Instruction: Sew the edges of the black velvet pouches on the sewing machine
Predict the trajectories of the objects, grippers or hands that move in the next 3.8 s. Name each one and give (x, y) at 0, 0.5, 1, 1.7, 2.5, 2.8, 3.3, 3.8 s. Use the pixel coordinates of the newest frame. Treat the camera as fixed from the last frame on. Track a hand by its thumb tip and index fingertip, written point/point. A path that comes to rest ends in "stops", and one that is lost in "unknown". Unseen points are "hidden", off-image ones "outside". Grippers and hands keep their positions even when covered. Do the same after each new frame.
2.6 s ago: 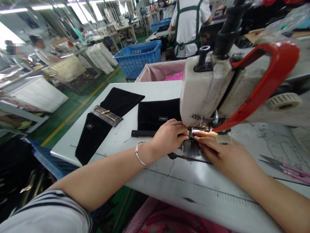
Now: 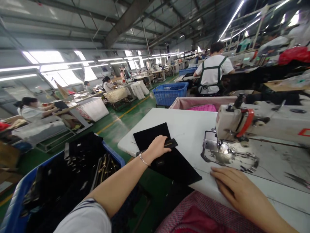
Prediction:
black velvet pouch with gold zipper: (165, 151) (197, 177) (209, 200) (210, 206) (196, 147) (201, 150) (203, 148) (201, 147)
left hand: (171, 150)/(169, 140) (187, 168)/(191, 162) (193, 179)/(192, 173) (191, 173)/(189, 171) (215, 141)/(214, 137) (217, 153)/(222, 150) (218, 152)/(223, 150) (217, 150)/(223, 150)
right hand: (219, 186)/(211, 175) (210, 179)/(208, 177) (226, 196)/(222, 195) (224, 200)/(230, 202) (219, 164)/(211, 159) (229, 172)/(218, 165) stops

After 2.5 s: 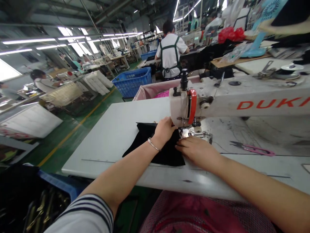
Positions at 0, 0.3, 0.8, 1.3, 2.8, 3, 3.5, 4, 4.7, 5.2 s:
black velvet pouch with gold zipper: (157, 144) (160, 150) (161, 148) (161, 145) (163, 144) (166, 144) (161, 146) stops
left hand: (177, 128)/(176, 125) (179, 142)/(183, 137) (180, 141)/(185, 137) (179, 139)/(184, 136) (166, 158)/(175, 152) (153, 141)/(161, 142) (186, 177)/(187, 168) (180, 163)/(185, 159) (181, 175)/(188, 170) (184, 158)/(188, 148)
right hand: (182, 153)/(175, 151) (191, 160)/(181, 156) (189, 159)/(180, 155) (190, 159)/(180, 154) (190, 164)/(185, 163) (192, 165)/(186, 164) (205, 169)/(193, 165) (195, 142)/(197, 142) (195, 184)/(191, 182) (195, 184)/(190, 183)

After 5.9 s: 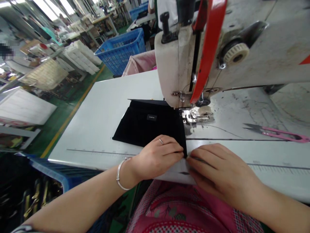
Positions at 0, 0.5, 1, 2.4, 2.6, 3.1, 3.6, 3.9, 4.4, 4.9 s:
black velvet pouch with gold zipper: (153, 126) (152, 119) (150, 106) (161, 163) (162, 165) (161, 154) stops
left hand: (178, 158)/(185, 158) (176, 148)/(183, 148) (175, 125)/(181, 126) (170, 137)/(183, 127) (171, 136)/(183, 127) (175, 204)/(190, 179) (178, 207)/(191, 198) (182, 211)/(191, 204) (186, 213)/(192, 204) (187, 212)/(189, 209)
right hand: (195, 171)/(188, 165) (194, 163)/(185, 151) (191, 140)/(184, 129) (190, 141)/(182, 137) (191, 139)/(182, 137) (210, 194)/(208, 205) (185, 208)/(182, 209) (189, 213)/(188, 222) (190, 217)/(188, 228) outside/(193, 218)

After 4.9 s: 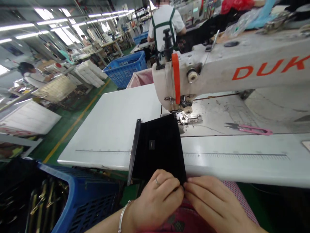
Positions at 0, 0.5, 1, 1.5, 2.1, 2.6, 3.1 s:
black velvet pouch with gold zipper: (159, 148) (158, 133) (158, 120) (157, 109) (156, 102) (156, 101) (149, 142)
left hand: (180, 194)/(183, 194) (175, 170)/(180, 168) (174, 148)/(178, 148) (170, 129)/(177, 130) (170, 117)/(176, 119) (169, 119)/(174, 118) (168, 131)/(175, 124)
right hand: (199, 204)/(184, 195) (190, 174)/(180, 169) (188, 152)/(178, 147) (183, 134)/(179, 130) (184, 129)/(180, 125) (189, 123)/(187, 122) (192, 126)/(189, 125)

